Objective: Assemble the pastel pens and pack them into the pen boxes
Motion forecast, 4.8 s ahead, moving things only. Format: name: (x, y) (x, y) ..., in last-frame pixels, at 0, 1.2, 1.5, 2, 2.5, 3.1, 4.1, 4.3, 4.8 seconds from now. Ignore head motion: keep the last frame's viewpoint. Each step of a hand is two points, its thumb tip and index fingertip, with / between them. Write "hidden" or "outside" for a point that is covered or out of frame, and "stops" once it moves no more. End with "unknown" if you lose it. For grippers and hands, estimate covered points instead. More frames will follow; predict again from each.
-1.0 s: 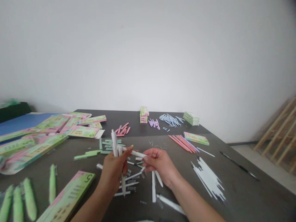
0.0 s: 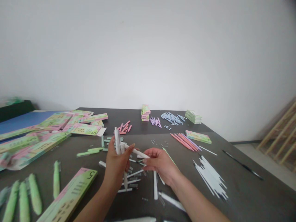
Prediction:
white retractable pen: (137, 152) (156, 157) (158, 152) (156, 154) (151, 173) (152, 210) (148, 203) stops
white retractable pen: (125, 174) (127, 148) (128, 149) (121, 168) (130, 180) (121, 178) (132, 164) (135, 155) (133, 152)
white retractable pen: (118, 144) (130, 146) (132, 147) (126, 143) (139, 151) (124, 142) (118, 152) (120, 149) (114, 150)
left hand: (135, 142)/(125, 140) (133, 151)/(128, 136) (134, 152)/(129, 137) (139, 149)/(132, 140) (148, 158)/(144, 154) (133, 146)/(135, 149) (129, 145)/(124, 143) (134, 145)/(128, 138) (130, 146)/(119, 143)
right hand: (142, 160)/(143, 155) (157, 161)/(154, 159) (156, 152)/(156, 152) (154, 145)/(153, 152) (143, 170)/(142, 170) (144, 207)/(140, 200) (132, 169)/(132, 182) (139, 164)/(139, 174) (143, 155)/(146, 169)

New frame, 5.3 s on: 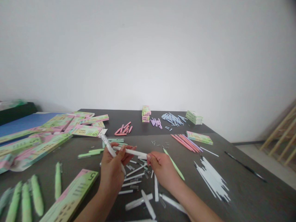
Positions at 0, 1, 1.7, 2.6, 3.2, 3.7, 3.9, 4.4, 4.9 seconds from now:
white retractable pen: (133, 152) (132, 150) (135, 151) (135, 153) (153, 163) (161, 155) (159, 155) (148, 162) (146, 170)
white retractable pen: (113, 153) (115, 155) (120, 154) (119, 156) (123, 146) (133, 151) (131, 148) (141, 154) (125, 142)
left hand: (128, 147)/(118, 147) (128, 148)/(126, 147) (132, 149)/(131, 148) (130, 150)/(130, 148) (136, 153)/(133, 152) (138, 161)/(136, 162) (137, 155)/(135, 156) (154, 164)/(149, 173) (136, 145)/(134, 157)
right hand: (145, 155)/(150, 166) (140, 157)/(140, 160) (147, 152)/(146, 158) (144, 156)/(144, 160) (155, 167)/(150, 164) (158, 158)/(156, 159) (155, 157)/(153, 158) (148, 152)/(147, 154) (143, 177)/(139, 180)

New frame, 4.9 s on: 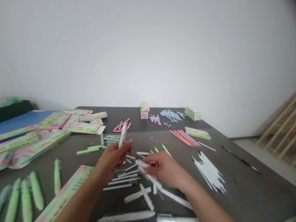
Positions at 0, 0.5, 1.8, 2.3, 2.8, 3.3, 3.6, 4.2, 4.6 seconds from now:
white retractable pen: (143, 165) hidden (125, 197) stops
white retractable pen: (123, 138) (117, 146) (131, 149) (130, 149) (131, 149) (132, 149) (129, 148) (130, 148) (131, 149)
left hand: (134, 141)/(132, 152) (119, 136)/(127, 141) (136, 147)/(131, 147) (132, 147)/(127, 147) (134, 143)/(131, 137) (130, 146)/(129, 144) (126, 144)/(127, 143) (129, 144)/(128, 143) (130, 145)/(129, 144)
right hand: (141, 171)/(136, 174) (122, 215)/(122, 211) (144, 146)/(148, 161) (147, 143)/(149, 160) (145, 149)/(150, 161) (145, 147)/(149, 160) (142, 150)/(142, 152) (141, 152)/(142, 151) (142, 150)/(143, 156)

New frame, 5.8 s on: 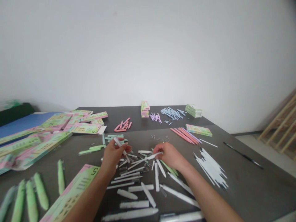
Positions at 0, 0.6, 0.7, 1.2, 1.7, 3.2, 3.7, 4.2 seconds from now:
white retractable pen: (154, 156) (159, 147) (159, 149) (150, 159) (141, 180) (145, 182) (145, 182) hidden
white retractable pen: hidden hidden hidden hidden (96, 201) (92, 216) stops
white retractable pen: hidden hidden hidden hidden outside outside outside (126, 181)
left hand: (127, 143)/(125, 140) (127, 141)/(123, 138) (128, 141)/(125, 138) (133, 146)/(130, 152) (101, 194)/(103, 197) unknown
right hand: (158, 157)/(154, 156) (159, 145)/(158, 147) (158, 150)/(156, 151) (151, 164)/(149, 161) (147, 180)/(142, 178) outside outside (143, 186)/(142, 191)

